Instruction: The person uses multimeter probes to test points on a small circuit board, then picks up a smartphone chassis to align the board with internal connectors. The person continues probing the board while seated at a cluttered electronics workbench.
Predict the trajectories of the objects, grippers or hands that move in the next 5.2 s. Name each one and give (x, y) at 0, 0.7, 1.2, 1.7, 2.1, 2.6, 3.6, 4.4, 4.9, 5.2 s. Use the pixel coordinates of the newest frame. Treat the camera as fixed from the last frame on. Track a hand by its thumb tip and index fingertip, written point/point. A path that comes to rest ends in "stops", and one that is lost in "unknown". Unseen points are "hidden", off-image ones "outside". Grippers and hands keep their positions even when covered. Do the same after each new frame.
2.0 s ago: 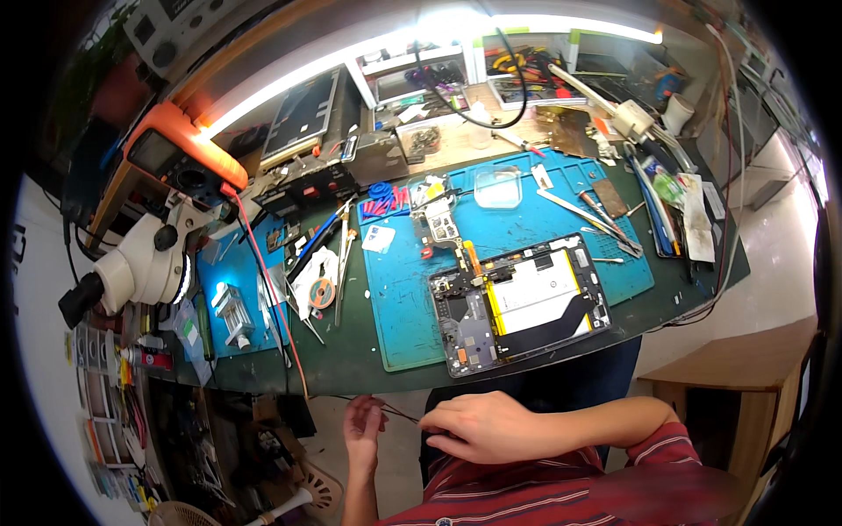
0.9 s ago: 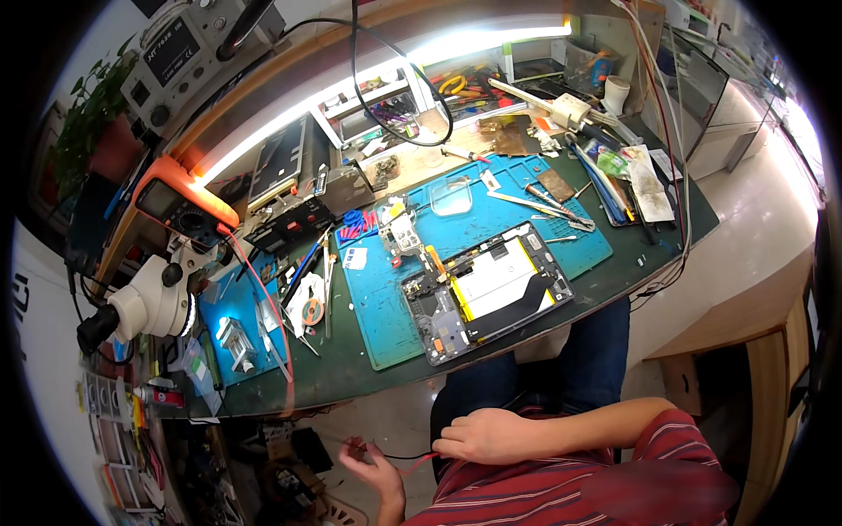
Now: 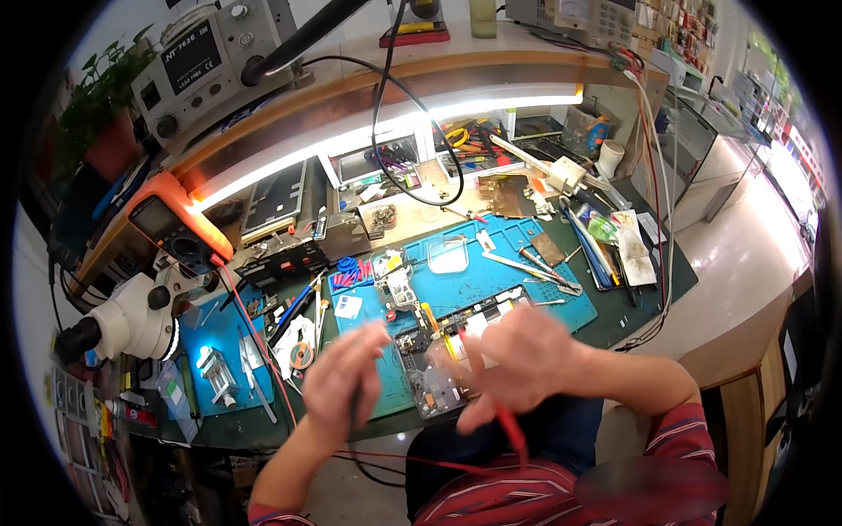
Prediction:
red multimeter probe: (495, 394) (463, 267) (466, 276) (465, 274) (465, 277) (466, 274) (465, 265) (463, 270) stops
black multimeter probe: (355, 398) (344, 333) (340, 336) (337, 333) (340, 333) (334, 343) (169, 273) (340, 344) stops
left hand: (375, 357)/(384, 332) (370, 330)/(372, 315) (363, 328)/(365, 315) (365, 326)/(366, 313) (369, 327)/(370, 313) (360, 324)/(363, 311) (177, 245)/(197, 261) (365, 326)/(365, 309) stops
right hand: (465, 387)/(458, 358) (432, 282)/(425, 281) (436, 290)/(432, 288) (435, 287)/(430, 287) (436, 291)/(431, 290) (440, 289)/(435, 291) (442, 276)/(435, 279) (436, 285)/(431, 287) stops

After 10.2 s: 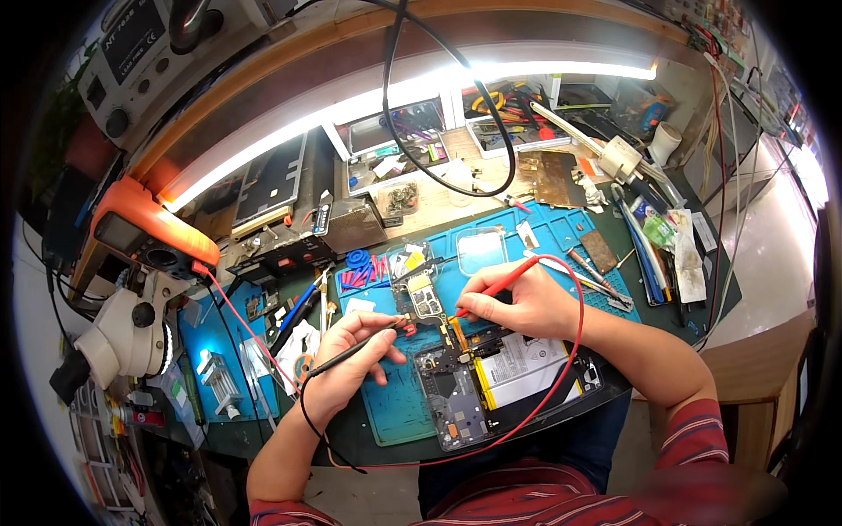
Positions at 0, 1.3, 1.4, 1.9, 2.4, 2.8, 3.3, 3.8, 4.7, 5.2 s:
red multimeter probe: (500, 284) (502, 283) (502, 283) (504, 284) (499, 285) (499, 285) (502, 285) (501, 285) (505, 278) (486, 301)

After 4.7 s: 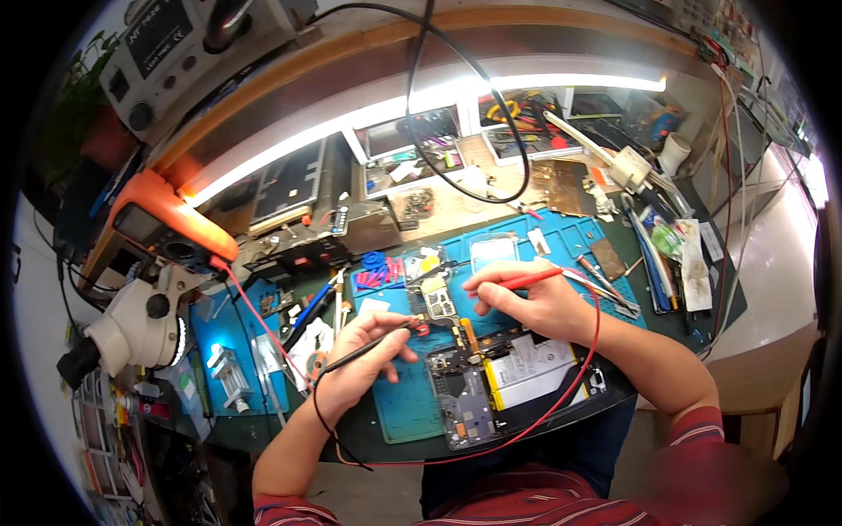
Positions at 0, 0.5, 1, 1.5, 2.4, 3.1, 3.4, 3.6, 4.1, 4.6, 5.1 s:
red multimeter probe: (517, 283) (498, 306) (485, 312) (487, 314) (486, 318) (526, 296) stops
right hand: (483, 293)/(469, 287) (461, 324)/(468, 301) (456, 326)/(461, 303) (457, 326)/(464, 307) (458, 326)/(460, 307) (480, 308)/(478, 307) stops

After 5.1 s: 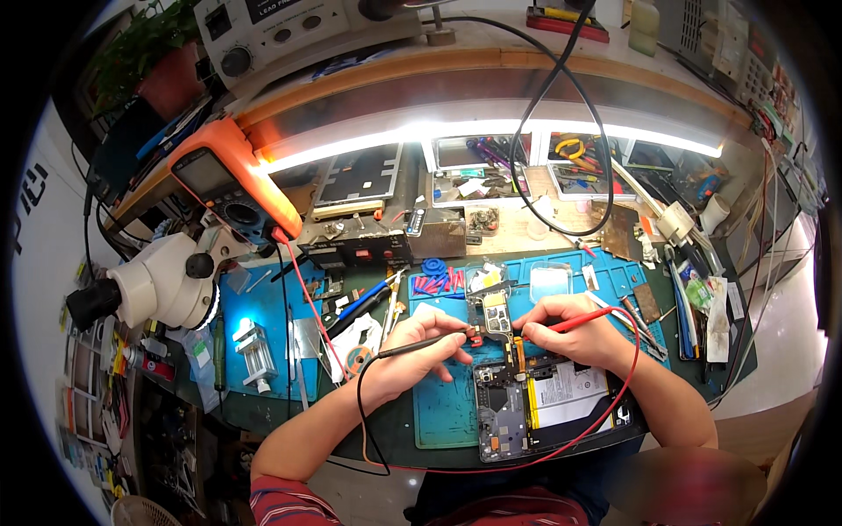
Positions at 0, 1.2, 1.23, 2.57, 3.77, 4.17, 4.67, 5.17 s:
red multimeter probe: (568, 323) (563, 324) (563, 324) (567, 323) (566, 324) (579, 316) (572, 386) (556, 397)
right hand: (527, 332)/(527, 333) (521, 332)/(524, 335) (522, 332)/(524, 334) (527, 332)/(528, 334) (524, 332)/(526, 332) (536, 321)/(532, 316) (547, 384)/(540, 365) (534, 386)/(527, 371)

